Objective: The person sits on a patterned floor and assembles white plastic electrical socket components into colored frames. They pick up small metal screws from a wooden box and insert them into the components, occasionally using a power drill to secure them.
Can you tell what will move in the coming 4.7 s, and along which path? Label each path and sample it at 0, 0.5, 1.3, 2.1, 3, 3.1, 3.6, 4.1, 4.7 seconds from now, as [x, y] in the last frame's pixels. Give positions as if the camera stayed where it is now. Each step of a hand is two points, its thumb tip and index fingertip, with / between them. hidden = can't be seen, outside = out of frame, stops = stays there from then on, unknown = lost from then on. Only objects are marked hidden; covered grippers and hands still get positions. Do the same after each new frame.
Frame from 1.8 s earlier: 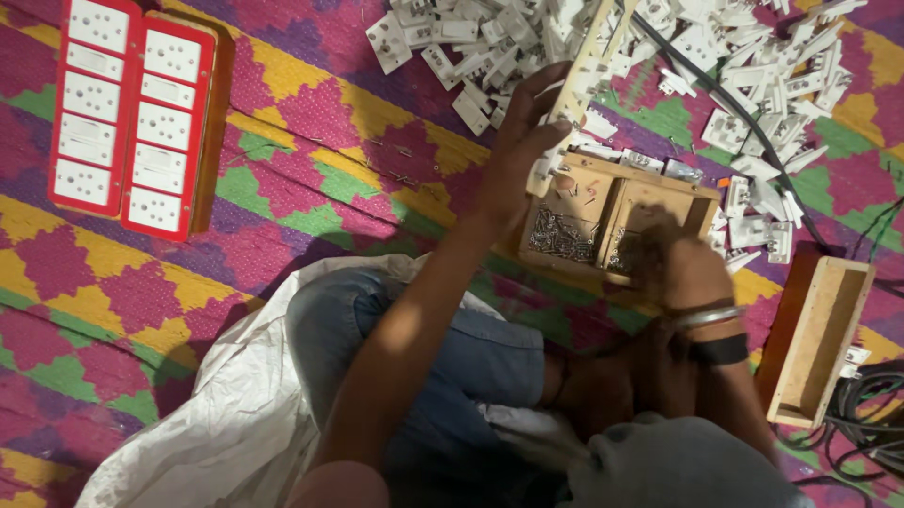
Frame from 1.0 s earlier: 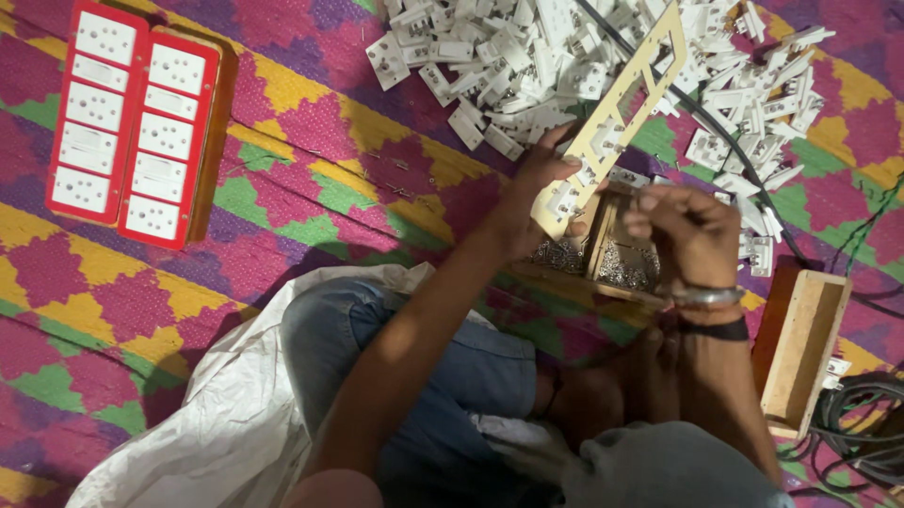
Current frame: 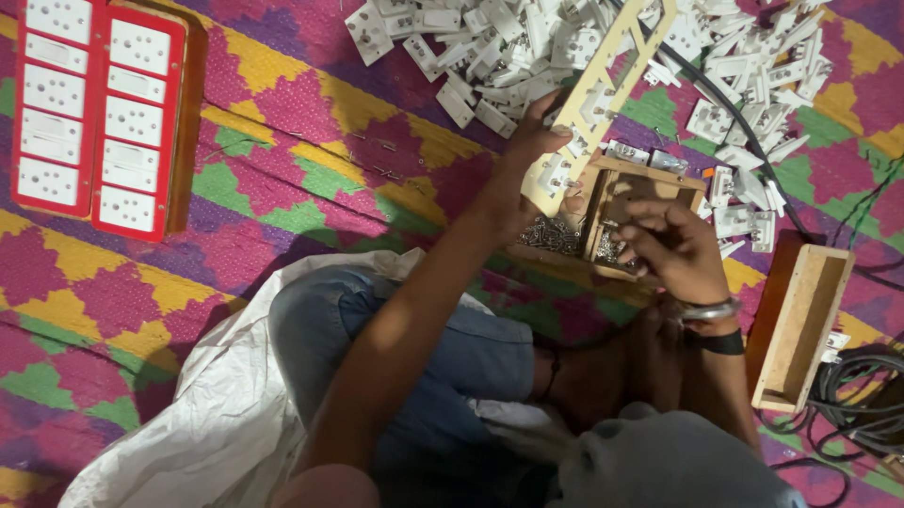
blue switchboard faceplate with cream back: [599, 102] [594, 103] [612, 111] [581, 108] [623, 112] [627, 114] [641, 130] [638, 132] [627, 155]
left hand: [561, 139]/[573, 89] [561, 151]/[567, 101] [573, 155]/[586, 112] [546, 151]/[571, 143] [590, 184]/[597, 124] [594, 190]/[599, 129] [598, 196]/[614, 140] [595, 201]/[612, 144] [601, 201]/[617, 149]
right hand: [636, 238]/[636, 218] [610, 248]/[608, 236] [636, 149]/[631, 150] [620, 178]/[610, 153] [603, 255]/[610, 248] [604, 254]/[610, 253] [642, 166]/[647, 153] [634, 160]/[633, 148] [637, 154]/[655, 150]

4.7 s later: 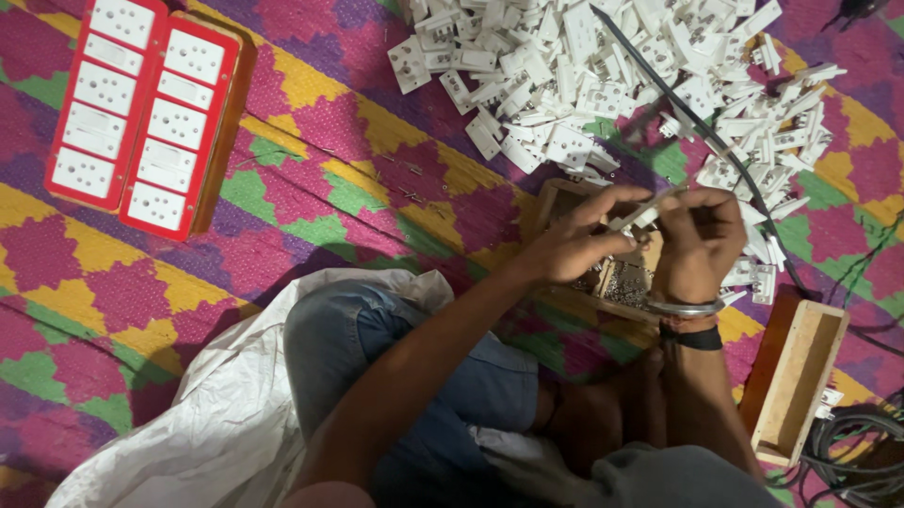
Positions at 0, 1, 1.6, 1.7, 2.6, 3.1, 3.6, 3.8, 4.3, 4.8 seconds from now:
blue switchboard faceplate with cream back: [661, 202] [689, 201] [631, 143] [634, 145] [607, 177] [643, 224] [659, 227] [663, 225] [654, 199] [654, 199]
white switch module: hidden hidden hidden hidden hidden [782, 238] [674, 218] [679, 216] [675, 194] [674, 196]
left hand: [632, 242]/[651, 195] [626, 270]/[660, 210] [585, 204]/[577, 113] [587, 207]/[584, 118] [567, 223]/[565, 139] [597, 268]/[612, 172] [602, 246]/[631, 181] [622, 246]/[633, 176] [604, 245]/[618, 158] [610, 250]/[627, 150]
right hand: [671, 202]/[689, 200] [748, 200]/[727, 208] [758, 197]/[765, 185] [763, 202]/[766, 189] [825, 171]/[853, 159] [810, 257]/[815, 251] [691, 237]/[693, 237] [681, 231]/[690, 242] [853, 168]/[857, 167] [860, 192]/outside

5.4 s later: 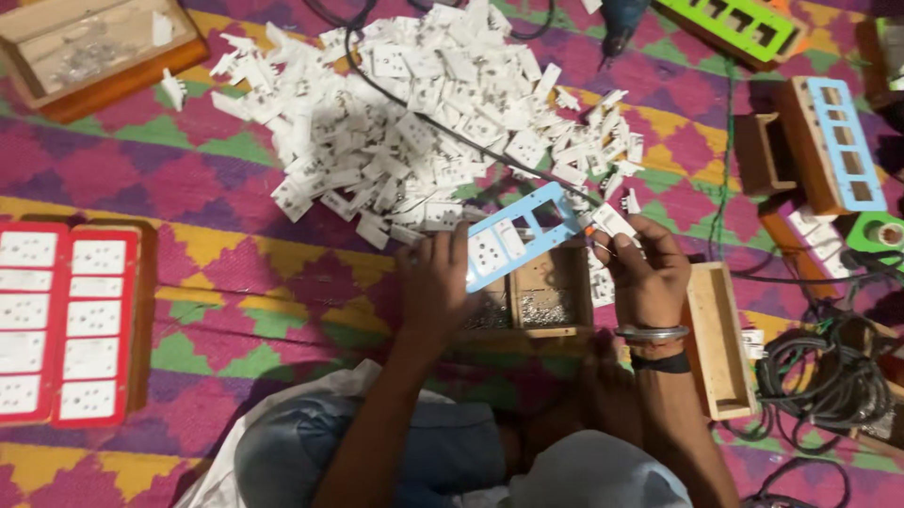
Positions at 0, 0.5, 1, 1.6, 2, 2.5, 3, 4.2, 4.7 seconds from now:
blue switchboard faceplate with cream back: [499, 246] [506, 249] [506, 252] [503, 249] [504, 245] [497, 236] [489, 218] [494, 232] [498, 234]
white switch module: [510, 240] [517, 244] [516, 245] [516, 240] [514, 235] [508, 229] [499, 211] [506, 225] [506, 224]
white switch module: [612, 223] [543, 233] [534, 237] [530, 230] [528, 223] [521, 221] [510, 202] [517, 217] [517, 216]
left hand: [480, 288]/[460, 222] [480, 284]/[470, 223] [491, 287]/[472, 225] [489, 284]/[471, 220] [476, 278]/[470, 218] [492, 274]/[462, 211] [470, 240]/[453, 199] [466, 258]/[461, 209] [481, 264]/[463, 212]
right hand: [624, 242]/[633, 222] [560, 239]/[563, 242] [539, 246]/[550, 236] [527, 234]/[541, 228] [528, 230]/[538, 225] [553, 232]/[560, 237] [494, 293]/[499, 271] [545, 233]/[543, 229] [545, 230]/[568, 229]

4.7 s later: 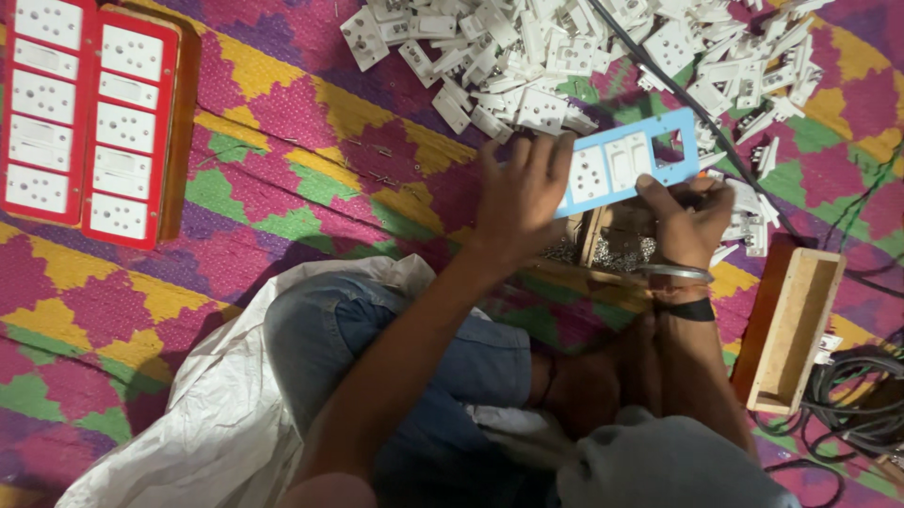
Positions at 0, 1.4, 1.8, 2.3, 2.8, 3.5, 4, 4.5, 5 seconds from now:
blue switchboard faceplate with cream back: [597, 171] [590, 164] [595, 169] [582, 144] [580, 154] [577, 158] [587, 181] [583, 180] [592, 176]
white switch module: [619, 164] [609, 158] [613, 163] [597, 137] [598, 147] [596, 154] [605, 178] [600, 177] [607, 173]
white switch module: [638, 157] [629, 151] [632, 156] [616, 128] [617, 140] [613, 146] [624, 174] [617, 172] [624, 170]
left hand: [566, 204]/[568, 132] [552, 190]/[555, 131] [557, 196]/[561, 132] [561, 192]/[541, 115] [540, 183]/[541, 122] [547, 170]/[541, 121] [548, 219]/[555, 137] [541, 206]/[554, 131] [543, 199]/[557, 136]
right hand: [655, 181]/[687, 188] [643, 197]/[640, 184] [622, 189]/[626, 188] [545, 245]/[558, 235] [574, 246]/[574, 238] [610, 223]/[598, 211] [668, 157]/[671, 146] [648, 151]/[644, 145] [644, 144]/[662, 139]

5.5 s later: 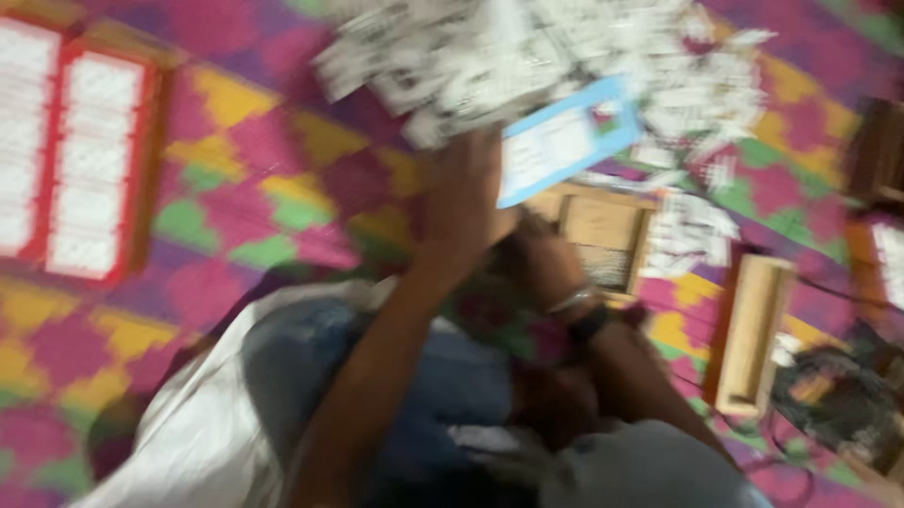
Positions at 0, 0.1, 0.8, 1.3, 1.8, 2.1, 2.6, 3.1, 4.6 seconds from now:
blue switchboard faceplate with cream back: [545, 151] [543, 149] [568, 190] [561, 183] [571, 185] [596, 198] [606, 218] [567, 176] [589, 180]
white switch module: [558, 143] [557, 140] [584, 186] [589, 181] [594, 175] [617, 191] [596, 177] [577, 165] [609, 161]
white switch module: [578, 134] [577, 132] [602, 176] [616, 179] [630, 182] [640, 184] [614, 163] [592, 145] [624, 142]
left hand: [507, 197]/[498, 122] [514, 189]/[505, 116] [527, 223]/[536, 157] [521, 175]/[532, 135] [544, 215]/[545, 142] [572, 254]/[566, 158] [592, 262]/[657, 204] [558, 209]/[581, 198] [572, 205]/[612, 179]
right hand: [498, 261]/[504, 243] [498, 256]/[504, 240] [613, 190]/[607, 185] [593, 167]/[585, 158] [604, 148]/[640, 137] [691, 177]/[696, 162] [682, 164]/[671, 151] [626, 249]/[628, 230] [638, 163]/[626, 167]

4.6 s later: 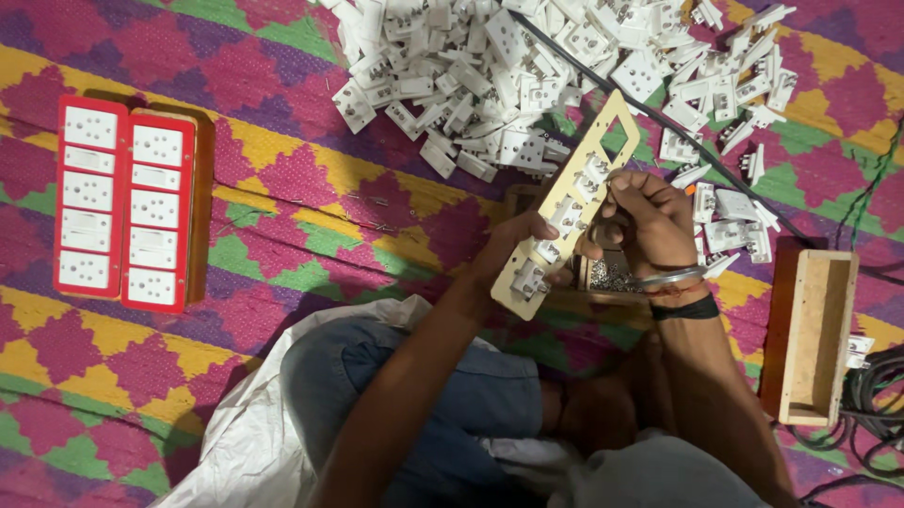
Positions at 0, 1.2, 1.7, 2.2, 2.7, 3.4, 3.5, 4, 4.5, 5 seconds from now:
blue switchboard faceplate with cream back: [568, 205] [547, 205] [532, 195] [550, 202] [558, 203] [559, 205] [561, 205] [564, 209] [551, 201] [552, 203]
white switch module: [585, 186] [562, 182] [546, 168] [568, 178] [579, 183] [578, 186] [579, 186] [582, 190] [568, 179] [571, 182]
white switch module: [596, 168] [571, 162] [555, 147] [578, 159] [589, 164] [588, 168] [590, 169] [592, 172] [577, 160] [581, 162]
left hand: [551, 231]/[593, 201] [524, 212]/[570, 195] [515, 209]/[561, 193] [531, 220]/[578, 193] [541, 225]/[583, 191] [545, 227]/[580, 193] [546, 230]/[575, 190] [550, 234]/[578, 186] [531, 218]/[571, 194] [529, 217]/[575, 195]
right hand: [619, 183]/[609, 187] [651, 214]/[606, 174] [643, 231]/[639, 224] [617, 248]/[621, 234] [610, 207]/[601, 202] [597, 202]/[599, 198] [597, 203]/[600, 197] [609, 196]/[606, 207] [629, 227]/[599, 200] [658, 225]/[608, 196]

